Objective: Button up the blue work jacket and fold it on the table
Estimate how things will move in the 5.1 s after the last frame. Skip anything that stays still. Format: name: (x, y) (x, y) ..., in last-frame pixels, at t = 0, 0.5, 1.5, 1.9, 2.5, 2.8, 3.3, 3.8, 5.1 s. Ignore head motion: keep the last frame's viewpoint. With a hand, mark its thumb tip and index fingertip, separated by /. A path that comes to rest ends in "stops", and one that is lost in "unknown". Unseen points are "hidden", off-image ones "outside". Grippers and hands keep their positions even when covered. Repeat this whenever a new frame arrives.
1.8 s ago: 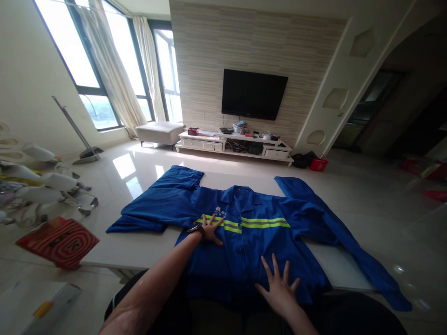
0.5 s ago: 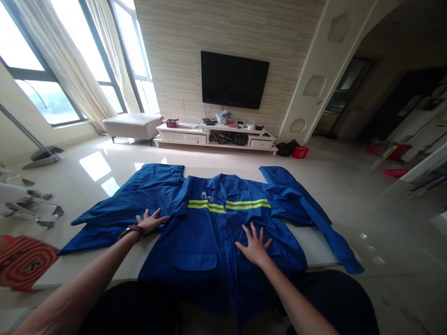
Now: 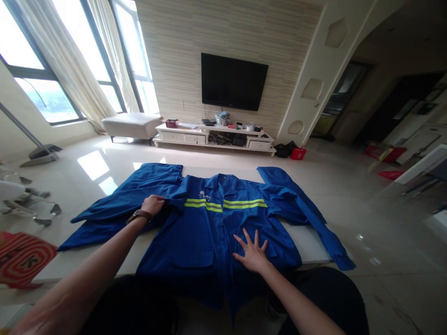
blue work jacket with reflective stripes: (223, 229) (224, 223) (221, 219) (222, 218) (221, 219) (220, 216) (225, 185) (224, 192) (228, 194)
right hand: (232, 254)/(235, 236) (228, 234)/(230, 219) (290, 205)/(297, 198) (292, 180)/(295, 178) (265, 185)/(267, 181) (267, 175)/(269, 177) (258, 161)/(258, 156) (240, 240)/(238, 235) (248, 208)/(248, 205)

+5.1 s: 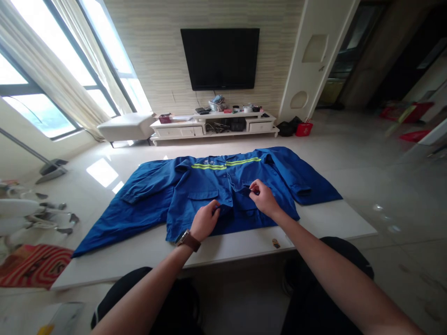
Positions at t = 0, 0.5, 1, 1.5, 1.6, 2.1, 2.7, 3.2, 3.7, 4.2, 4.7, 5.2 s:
left hand: (219, 209)/(221, 209) (222, 204)/(215, 206) (226, 209)/(222, 212) (229, 223)/(232, 221) (227, 231)/(234, 227) (231, 227)/(233, 229) (233, 225)/(237, 226) (232, 225)/(236, 226) (232, 225)/(236, 226) (231, 224)/(235, 223) (230, 227)/(234, 228) (232, 225)/(234, 226)
right hand: (252, 193)/(252, 190) (253, 194)/(249, 192) (239, 210)/(235, 210) (238, 204)/(236, 206) (238, 204)/(236, 206) (235, 214)/(235, 213) (234, 215)/(236, 214) (234, 218)/(234, 217) stops

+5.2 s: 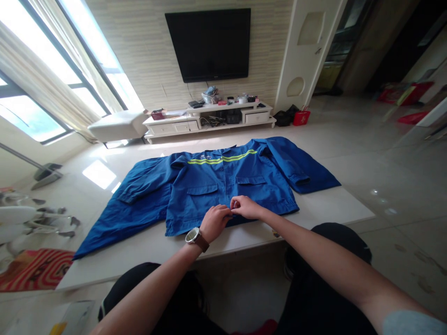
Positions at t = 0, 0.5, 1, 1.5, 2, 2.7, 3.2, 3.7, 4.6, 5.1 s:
left hand: (231, 218)/(233, 219) (230, 214)/(232, 215) (229, 210)/(229, 211) (228, 211)/(229, 212) (231, 214)/(231, 215) (236, 210)/(236, 209) (234, 209)/(232, 208) (232, 202)/(229, 203) (228, 212)/(227, 213) (231, 214)/(229, 215)

